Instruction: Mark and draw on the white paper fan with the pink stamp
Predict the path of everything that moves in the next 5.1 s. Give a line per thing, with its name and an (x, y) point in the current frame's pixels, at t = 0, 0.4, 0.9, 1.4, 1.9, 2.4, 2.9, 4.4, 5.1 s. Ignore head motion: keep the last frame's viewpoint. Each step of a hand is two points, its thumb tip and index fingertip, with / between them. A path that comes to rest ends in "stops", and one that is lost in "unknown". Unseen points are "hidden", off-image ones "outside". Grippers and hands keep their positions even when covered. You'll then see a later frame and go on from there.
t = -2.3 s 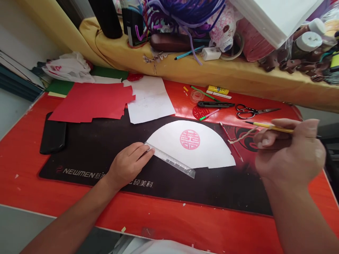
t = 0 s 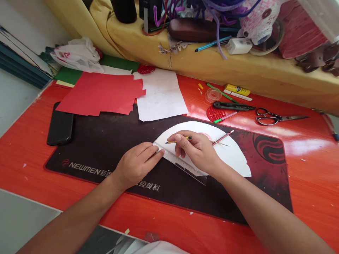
white paper fan with pink stamp: (207, 138) (207, 138) (207, 138) (207, 138) (207, 138) (207, 138) (207, 138) (211, 158) (207, 158)
clear plastic ruler: (180, 164) (179, 164) (178, 164) (179, 163) (179, 163) (180, 163) (176, 147) (179, 118) (203, 107)
yellow pencil with string: (179, 140) (169, 138) (169, 138) (175, 143) (193, 152) (200, 152) (320, 162) (277, 146) (276, 151)
red pencil tied to string: (222, 138) (212, 134) (208, 134) (209, 131) (211, 133) (214, 134) (235, 146) outside outside
left hand: (156, 155)/(164, 152) (158, 153)/(164, 151) (157, 153)/(165, 151) (156, 154)/(164, 152) (156, 153)/(164, 152) (155, 153)/(165, 152) (150, 150)/(152, 151) (171, 135)/(165, 145) (193, 125)/(189, 132)
right hand: (173, 133)/(167, 143) (161, 133)/(157, 141) (159, 135)/(155, 141) (166, 139)/(164, 148) (185, 146)/(181, 157) (194, 146)/(186, 155) outside/(322, 156) (301, 141)/(269, 139) (308, 150)/(270, 144)

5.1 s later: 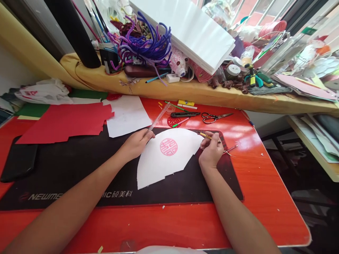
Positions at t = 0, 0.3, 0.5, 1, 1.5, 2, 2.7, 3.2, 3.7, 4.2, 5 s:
white paper fan with pink stamp: (167, 155) (171, 163) (171, 167) (172, 171) (160, 169) (157, 166) (158, 166) (157, 166) (158, 161) stops
clear plastic ruler: (158, 118) (161, 124) (161, 124) (167, 134) (163, 133) (162, 132) (162, 132) (163, 132) (169, 132) (164, 108) (158, 104)
yellow pencil with string: (209, 138) (208, 137) (209, 138) (208, 137) (212, 139) (213, 140) (212, 141) (212, 142) (207, 140) (200, 130) hidden
left hand: (153, 132)/(154, 139) (157, 138)/(157, 146) (162, 141)/(159, 146) (165, 148)/(163, 151) (156, 144)/(156, 144) (154, 143)/(154, 142) (153, 143)/(154, 142) (153, 143)/(155, 142) (159, 138)/(159, 139) (157, 116)/(153, 122) (149, 114)/(150, 118)
right hand: (219, 132)/(207, 134) (218, 131)/(206, 134) (219, 131)/(207, 134) (217, 131)/(205, 134) (223, 132)/(210, 135) (223, 133)/(210, 136) (221, 135)/(209, 137) (220, 134)/(208, 138) (216, 134)/(204, 138) (196, 139)/(195, 134) (181, 123)/(181, 123)

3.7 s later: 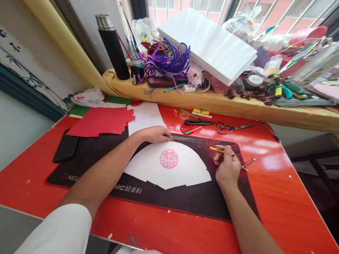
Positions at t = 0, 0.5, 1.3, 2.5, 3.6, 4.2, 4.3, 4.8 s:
clear plastic ruler: (181, 138) (178, 115) (173, 111) (172, 120) stops
yellow pencil with string: (219, 150) (213, 139) hidden (210, 140) stops
pink marker with green cap: (193, 130) (193, 130) (190, 130) (220, 152) (194, 143) (183, 150) (182, 150) (178, 153)
left hand: (171, 142)/(171, 143) (171, 122)/(167, 127) (164, 119)/(164, 123) (141, 139)/(144, 142) (147, 134)/(149, 141) (152, 139)/(150, 147) stops
right hand: (229, 145)/(216, 148) (208, 148)/(208, 143) (194, 131)/(194, 131) (210, 149)/(204, 153) (189, 138)/(186, 144) (180, 143)/(176, 154) (179, 144)/(175, 154) (174, 148)/(171, 157)

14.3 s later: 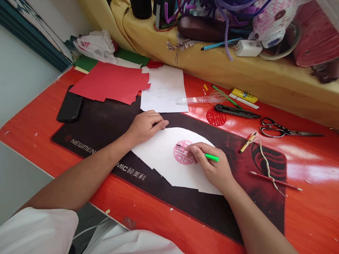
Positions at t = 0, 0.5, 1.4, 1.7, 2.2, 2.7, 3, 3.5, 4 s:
right hand: (192, 146)/(186, 153) (191, 149)/(185, 157) (190, 150)/(185, 161) (189, 151)/(185, 162) (189, 149)/(184, 156) (190, 148)/(185, 154) (192, 147)/(186, 153) (192, 146)/(186, 152) (195, 145)/(187, 149)

